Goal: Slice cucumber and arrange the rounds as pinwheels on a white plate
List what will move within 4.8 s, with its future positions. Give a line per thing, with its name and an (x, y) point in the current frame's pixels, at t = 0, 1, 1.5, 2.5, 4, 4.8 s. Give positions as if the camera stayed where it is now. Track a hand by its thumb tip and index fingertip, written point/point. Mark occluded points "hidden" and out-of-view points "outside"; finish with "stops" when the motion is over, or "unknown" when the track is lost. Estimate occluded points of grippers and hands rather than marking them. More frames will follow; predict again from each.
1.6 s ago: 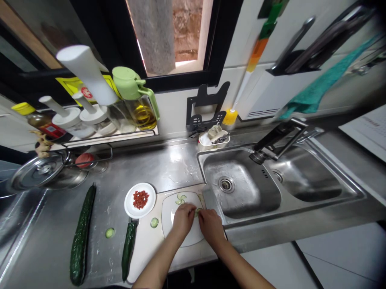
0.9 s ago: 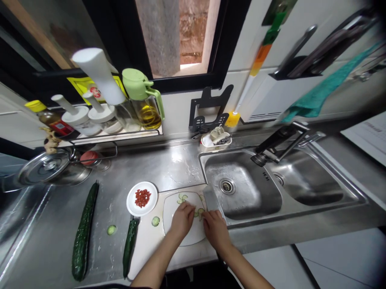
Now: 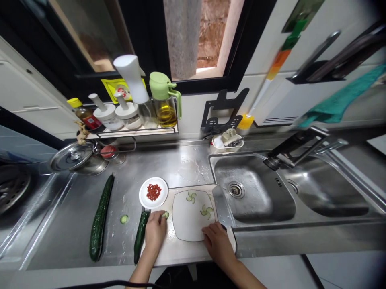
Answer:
thin cucumber slice: (165, 215) (188, 219) (193, 221) (195, 229) (196, 233) (196, 233)
thin cucumber slice: hidden hidden hidden hidden (165, 215) (181, 219)
left hand: (163, 216)/(165, 212) (186, 214)/(188, 219) (192, 220)/(190, 217) (190, 224)/(193, 224) (162, 217)/(164, 211) (179, 219)/(177, 219)
right hand: (207, 233)/(202, 233) (194, 221)/(191, 223) (199, 224)/(195, 224) (200, 231)/(198, 235) (201, 234)/(199, 237) (194, 225)/(191, 222)

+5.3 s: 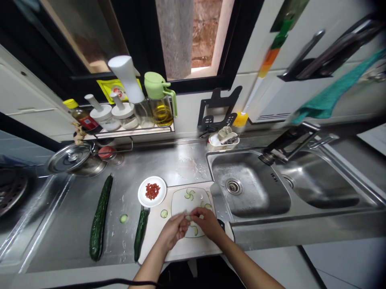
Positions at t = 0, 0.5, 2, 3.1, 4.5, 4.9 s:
thin cucumber slice: (188, 218) (190, 220) (193, 226) (191, 230) stops
thin cucumber slice: hidden hidden hidden (164, 213) (181, 215) (181, 214)
left hand: (186, 212)/(187, 217) (189, 220)/(190, 215) (189, 228)/(192, 230) (161, 217)/(162, 210) (180, 210)/(183, 216) (180, 212)/(179, 210)
right hand: (192, 216)/(191, 218) (195, 218)/(194, 220) (196, 219)/(196, 223) (197, 222)/(197, 226) (185, 215)/(182, 217) (188, 213)/(186, 214)

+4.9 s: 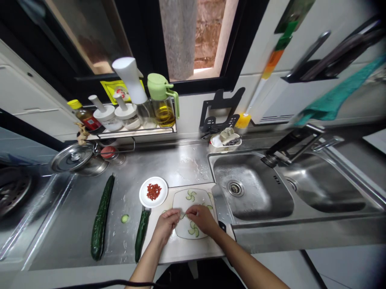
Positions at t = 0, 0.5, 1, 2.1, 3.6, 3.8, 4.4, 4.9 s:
thin cucumber slice: (183, 215) (178, 210) stops
thin cucumber slice: hidden hidden hidden (165, 214) (180, 215) (179, 213) (179, 210) (179, 209)
left hand: (181, 214)/(180, 211) (174, 212)/(176, 213) (172, 212)/(174, 209) (162, 216)/(163, 213) (179, 214)/(179, 212) (178, 211)/(177, 212) (175, 206)/(177, 205) (174, 208)/(178, 203)
right hand: (189, 214)/(187, 215) (186, 206)/(184, 209) (182, 206)/(182, 209) (189, 219)/(188, 222) (186, 220)/(183, 221) (185, 217)/(181, 218) (185, 213)/(181, 214) (184, 212)/(181, 215)

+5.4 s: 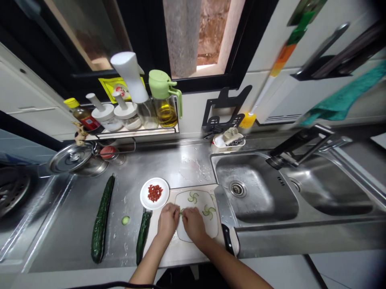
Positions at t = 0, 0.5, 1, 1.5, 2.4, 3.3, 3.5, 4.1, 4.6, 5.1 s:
small red berry: hidden hidden hidden (173, 208) (182, 213) stops
small red berry: hidden hidden hidden hidden hidden hidden hidden hidden (172, 199) (195, 199)
left hand: (176, 210)/(180, 211) (159, 201)/(161, 198) (157, 198)/(159, 196) (170, 210)/(173, 209) (178, 215)/(181, 214) (170, 213)/(172, 211) (159, 205)/(161, 204) (159, 195)/(160, 196) (171, 199)/(172, 199) (193, 197)/(194, 202)
right hand: (186, 216)/(183, 218) (190, 218)/(186, 222) (192, 221)/(188, 225) (192, 219)/(189, 222) (187, 216)/(181, 213) (187, 214)/(181, 213) (188, 214)/(182, 213) (189, 216)/(184, 216) (196, 213)/(191, 214) (201, 207)/(196, 200)

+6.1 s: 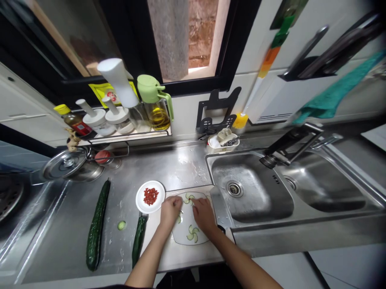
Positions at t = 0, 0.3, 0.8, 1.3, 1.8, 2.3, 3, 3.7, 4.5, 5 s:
small red berry: hidden hidden hidden (162, 200) (205, 213) stops
left hand: (179, 200)/(182, 201) (155, 198)/(156, 196) (151, 192)/(151, 192) (161, 201)/(163, 201) (203, 214)/(205, 217) (204, 215)/(205, 216) (195, 214)/(196, 214) (147, 207)/(148, 205) (147, 206)/(149, 206) (153, 206)/(153, 206)
right hand: (196, 206)/(191, 200) (195, 209)/(190, 204) (192, 213)/(187, 210) (205, 213)/(200, 210) (213, 218)/(207, 214) (210, 217)/(205, 214) (212, 218)/(206, 213) (203, 219)/(198, 216) (203, 221)/(198, 218) (176, 212)/(173, 212)

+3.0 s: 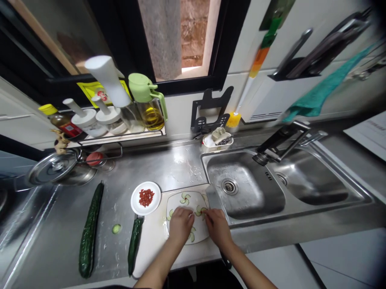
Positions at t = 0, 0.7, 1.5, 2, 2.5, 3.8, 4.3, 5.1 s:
small red berry: hidden hidden hidden hidden (149, 205) (191, 232) stops
left hand: (191, 214)/(192, 213) (143, 208)/(144, 206) (143, 207)/(145, 207) (149, 207)/(149, 207) (146, 205)/(146, 206) (187, 233)/(190, 235) (187, 234)/(191, 234) (166, 228)/(162, 219)
right hand: (209, 216)/(203, 212) (200, 218)/(195, 215) (200, 219)/(195, 217) (172, 212)/(169, 212) (151, 203)/(151, 205) (197, 235)/(190, 233) (196, 236)/(190, 235) (211, 225)/(206, 214)

